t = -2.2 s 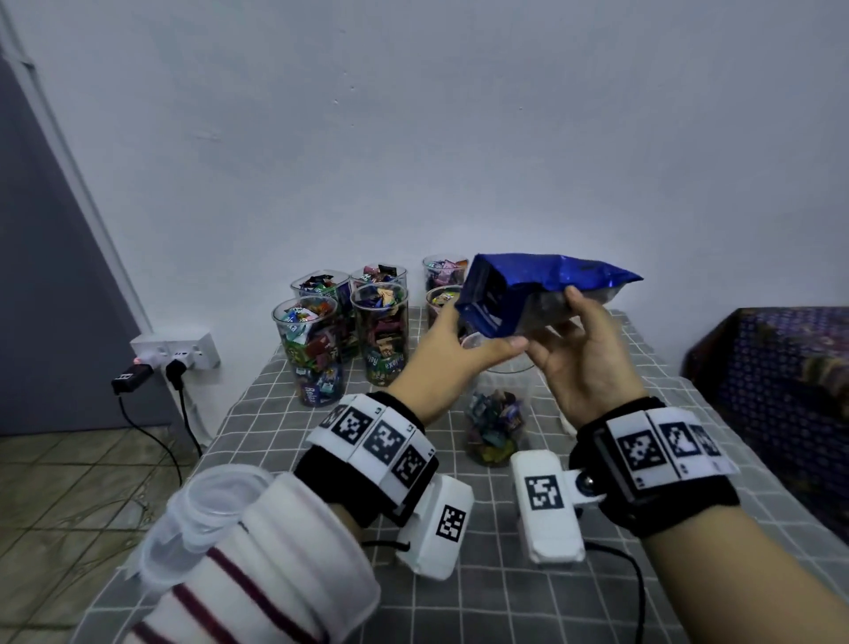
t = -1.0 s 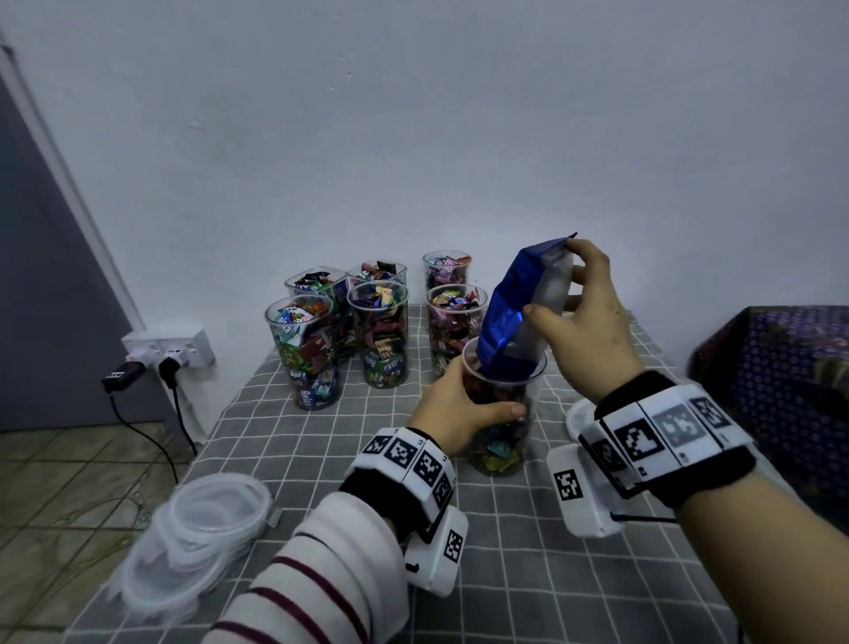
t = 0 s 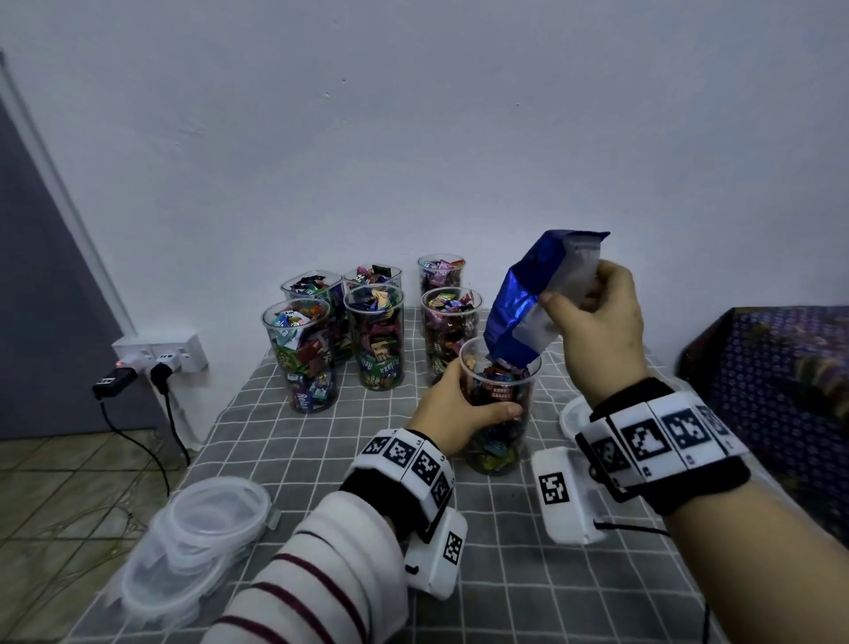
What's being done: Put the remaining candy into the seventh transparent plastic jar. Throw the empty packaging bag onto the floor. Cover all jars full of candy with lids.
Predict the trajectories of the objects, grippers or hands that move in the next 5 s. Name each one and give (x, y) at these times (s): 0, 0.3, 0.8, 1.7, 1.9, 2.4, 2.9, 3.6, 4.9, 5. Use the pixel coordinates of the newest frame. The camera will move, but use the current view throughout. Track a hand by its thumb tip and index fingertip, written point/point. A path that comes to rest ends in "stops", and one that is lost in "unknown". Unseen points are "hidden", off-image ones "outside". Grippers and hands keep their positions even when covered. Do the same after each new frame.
blue candy bag: (539, 292) (571, 308) (609, 348) outside outside outside outside hidden hidden hidden
round clear plastic lid: (576, 418) (576, 418) (576, 418) (576, 418) (576, 418) (576, 418) (576, 418) (576, 418) (598, 466) (594, 472)
left hand: (527, 411)/(486, 352) (536, 416)/(450, 335) (594, 380)/(576, 345) outside/(810, 569) outside/(831, 590) outside/(838, 589) (809, 626)/(740, 537) (668, 567)/(610, 496) (577, 552)/(523, 488) (555, 542)/(499, 481)
right hand: (544, 289)/(574, 259) (584, 304)/(638, 273) (628, 356)/(622, 355) outside outside outside outside (639, 427)/(644, 392) (591, 491)/(601, 429) (590, 504)/(599, 435)

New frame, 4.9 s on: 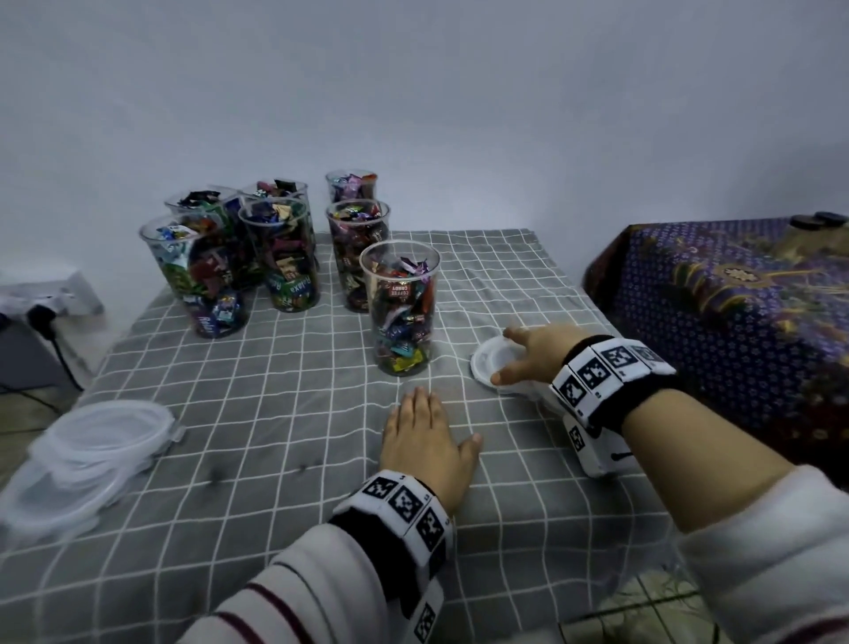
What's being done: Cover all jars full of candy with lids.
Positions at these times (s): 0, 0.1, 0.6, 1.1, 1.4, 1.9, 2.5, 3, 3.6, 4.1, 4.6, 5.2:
round clear candy jar: (401, 309) (401, 309) (401, 307) (401, 310) (398, 314) (390, 316) (389, 309) (389, 302) (381, 302) (384, 295) (445, 247) (465, 223)
round clear plastic lid: (501, 361) (497, 366) (479, 397) (471, 408) (488, 262) (384, 260) (389, 261) (399, 268) (391, 271) (392, 273) (457, 228) (478, 207)
left hand: (475, 427)/(431, 382) (456, 422)/(411, 380) (432, 306)/(346, 253) (432, 296)/(378, 261) (432, 304)/(382, 265) (432, 307)/(399, 249) (422, 320)/(404, 265) (408, 325)/(412, 270) (400, 346)/(414, 286) (394, 350)/(412, 300) (375, 273)/(309, 230) (385, 254)/(339, 225)
right hand: (491, 378)/(504, 328) (489, 388)/(501, 333) (472, 442)/(471, 360) (459, 441)/(459, 370) (469, 292)/(493, 248) (368, 289)/(388, 225) (369, 266)/(399, 246) (428, 301)/(412, 241) (412, 323)/(379, 237) (405, 327)/(388, 253) (443, 260)/(470, 223) (460, 231)/(502, 207)

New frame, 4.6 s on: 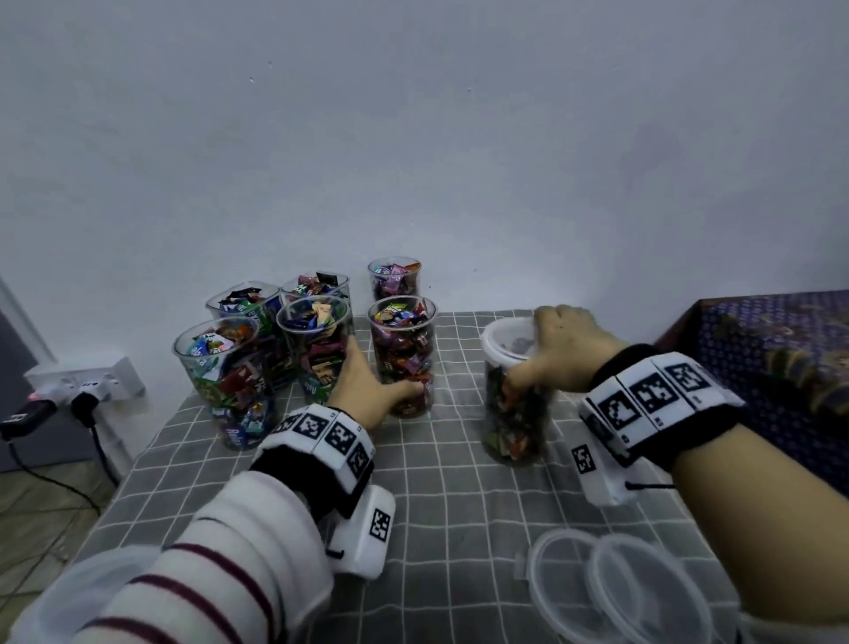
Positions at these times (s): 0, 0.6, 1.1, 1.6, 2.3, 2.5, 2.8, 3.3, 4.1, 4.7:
round clear candy jar: (516, 396) (536, 355) (537, 364) (557, 384) stops
wide round clear candy jar: (403, 355) (407, 354) (428, 401) (455, 454) (477, 528) (474, 540) (472, 541) (475, 545) (471, 557) (470, 560)
round clear plastic lid: (517, 341) (539, 310) (543, 310) (547, 315) stops
large round clear plastic lid: (647, 592) (647, 592) (647, 592) (648, 590) (572, 408) (496, 424) (476, 424) (477, 421) (472, 431) (470, 427)
left hand: (420, 383)/(348, 331) (431, 356)/(381, 322) (455, 415)/(417, 361) (477, 470)/(447, 403) (508, 531)/(469, 434) (509, 535)/(467, 435) (512, 530)/(469, 436) (506, 532)/(470, 443) (507, 537)/(468, 430) (487, 521)/(460, 433)
right hand: (500, 375)/(529, 325) (517, 333)/(563, 302) (511, 333)/(572, 264) outside/(593, 524) (559, 494)/(542, 334) (496, 502)/(464, 352) (474, 483)/(445, 359) (467, 468)/(440, 363) (454, 472)/(445, 392) (435, 464)/(453, 388)

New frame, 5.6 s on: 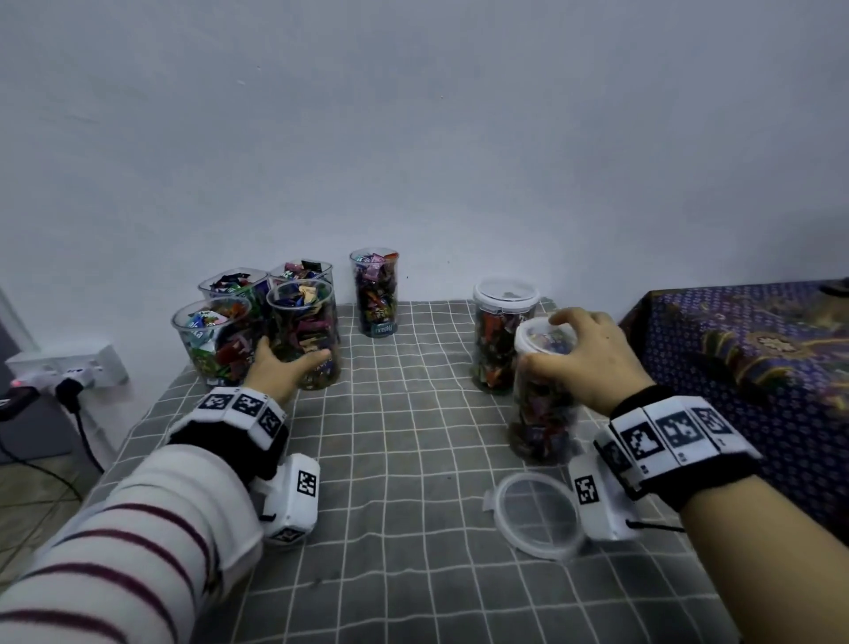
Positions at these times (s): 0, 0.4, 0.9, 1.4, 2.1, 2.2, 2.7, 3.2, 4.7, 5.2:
wide round clear candy jar: (545, 396) (559, 376) (558, 373) (563, 367) stops
round clear candy jar: (306, 333) (306, 331) (317, 331) (344, 349) (402, 399) (408, 408) (421, 426) (421, 426) (410, 369) (407, 358)
large round clear plastic lid: (552, 339) (567, 323) (567, 324) (575, 327) stops
round clear plastic lid: (539, 514) (539, 514) (539, 514) (537, 510) (460, 358) (439, 350) (416, 369) (423, 368) (414, 322) (413, 314)
left hand: (324, 346)/(260, 336) (319, 325)/(249, 317) (336, 322)/(281, 313) (374, 343)/(336, 321) (426, 417)/(407, 362) (435, 422)/(416, 367) (451, 439)/(427, 374) (453, 432)/(437, 375) (249, 332)/(169, 301) (250, 334)/(187, 324)
right hand: (524, 357)/(546, 317) (539, 343)/(563, 306) (532, 344)/(567, 304) (512, 526)/(491, 448) (441, 404)/(432, 300) (429, 389)/(412, 294) (405, 390)/(387, 330) (389, 385)/(439, 332) (382, 332)/(420, 298) (384, 320)/(421, 291)

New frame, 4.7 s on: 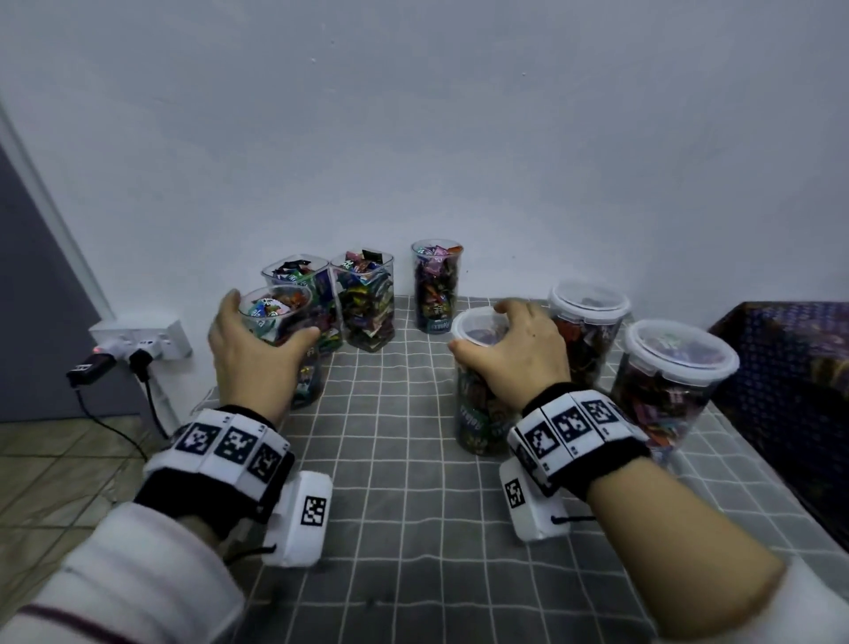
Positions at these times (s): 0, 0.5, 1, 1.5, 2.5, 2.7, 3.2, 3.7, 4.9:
round clear candy jar: (486, 385) (483, 373) (492, 361) stops
round clear candy jar: (283, 348) (286, 347) (352, 382) (402, 417) (410, 436) (419, 445) (431, 458) (432, 463) (427, 456)
round clear plastic lid: hidden hidden hidden hidden (188, 526) (195, 535) (316, 372) (440, 405) (427, 396)
left hand: (312, 326)/(235, 289) (311, 325)/(250, 310) (377, 373)/(343, 340) (397, 429)/(392, 378) (222, 536)/(224, 465) (227, 538)/(235, 474) (357, 398)/(325, 331) (467, 449)/(438, 340) (426, 400)/(408, 354)
right hand: (451, 337)/(493, 301) (452, 323)/(493, 292) (455, 354)/(490, 314) (369, 437)/(422, 345) (388, 461)/(427, 382) (396, 479)/(436, 393) (408, 494)/(447, 403) (404, 508)/(431, 389) (395, 474)/(479, 369)

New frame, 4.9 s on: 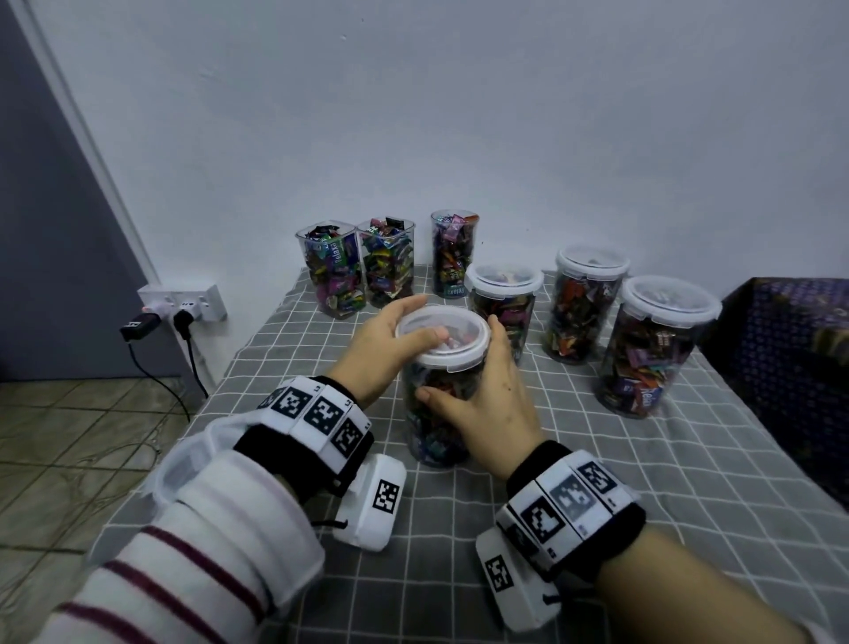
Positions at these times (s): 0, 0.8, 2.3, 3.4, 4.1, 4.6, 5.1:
round clear candy jar: (442, 390) (453, 392) (584, 358) (584, 358) (584, 358) (584, 358) hidden
square clear candy jar: (333, 268) (333, 268) (329, 259) (331, 278) (305, 316) (305, 312) (321, 295)
square clear candy jar: (387, 262) (387, 262) (387, 262) (384, 274) (352, 357) (356, 363) (356, 363)
round clear plastic lid: (443, 333) (457, 338) (589, 322) (589, 322) (589, 322) (589, 322) hidden
left hand: (442, 331)/(427, 297) (453, 377)/(436, 312) (315, 243)/(303, 234) (341, 269)/(302, 251) (324, 320)/(281, 288) (323, 320)/(284, 284) (331, 306)/(300, 271)
right hand: (415, 391)/(488, 311) (429, 394)/(471, 325) (385, 298)/(418, 252) (371, 262)/(411, 240) (338, 354)/(376, 300) (362, 239)/(391, 186) (408, 192)/(446, 182)

